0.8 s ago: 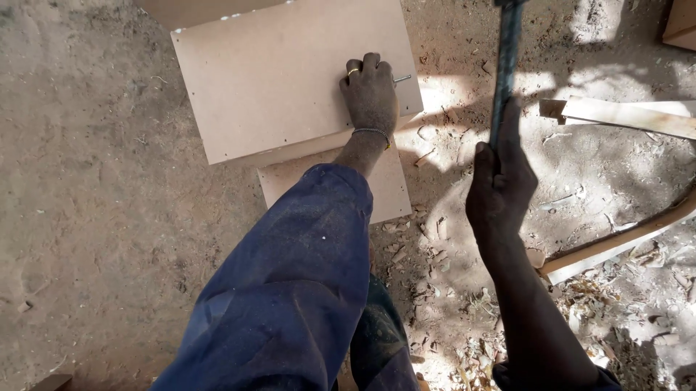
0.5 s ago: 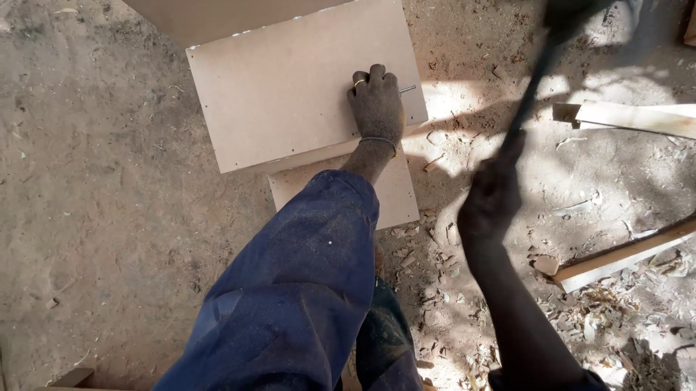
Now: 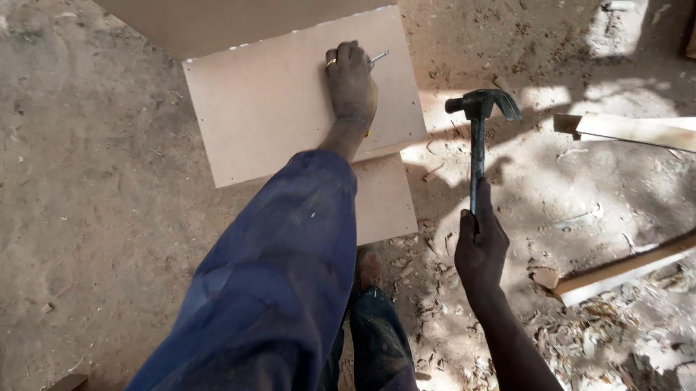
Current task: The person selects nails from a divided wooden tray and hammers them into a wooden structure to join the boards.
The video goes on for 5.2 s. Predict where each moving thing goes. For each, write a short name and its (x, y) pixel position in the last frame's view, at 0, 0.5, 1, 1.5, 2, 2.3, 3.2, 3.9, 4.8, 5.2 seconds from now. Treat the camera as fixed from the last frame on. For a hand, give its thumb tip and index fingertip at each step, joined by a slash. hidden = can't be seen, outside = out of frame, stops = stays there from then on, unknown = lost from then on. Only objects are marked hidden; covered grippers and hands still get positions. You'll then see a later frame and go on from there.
metal claw hammer: (477, 157) (459, 40) (441, 43) (487, 128) (474, 292) (335, 192) (280, 149) (325, 16) (346, 56) (322, 18)
long steel nail: (377, 59) (382, 21) (380, 25) hidden hidden hidden hidden outside outside outside
left hand: (367, 63)/(366, 58) (372, 27)/(374, 29) (370, 29)/(370, 28) (367, 48)/(364, 39) (313, 159)/(318, 137) (303, 146)/(311, 145) outside outside outside outside
right hand: (468, 214)/(487, 180) (462, 109)/(474, 65) (448, 106)/(456, 61) (471, 192)/(491, 151) (453, 360)/(479, 318) (314, 243)/(350, 213) (231, 174)/(267, 175) (271, 15)/(312, 27) (299, 21)/(328, 69) outside/(316, 40)

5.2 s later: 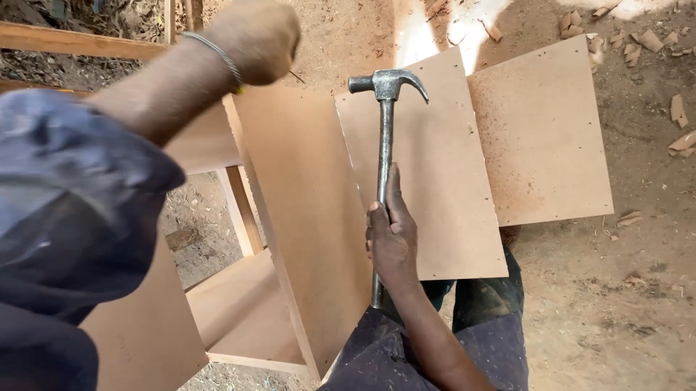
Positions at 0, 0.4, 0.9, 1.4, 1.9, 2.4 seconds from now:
metal claw hammer: (385, 157) (357, 161) (396, 113) (403, 165) (431, 330) outside
long steel nail: (295, 75) (250, 82) (253, 80) (250, 62) (323, 296) (316, 345)
left hand: (277, 53)/(277, 68) (227, 73)/(228, 74) (217, 57)/(218, 71) (205, 47)/(221, 74) (310, 267)/(311, 277) (308, 313)/(301, 320)
right hand: (374, 200)/(398, 164) (355, 217)/(373, 173) (379, 184)/(415, 137) (383, 227)/(416, 182) outside/(449, 342) outside

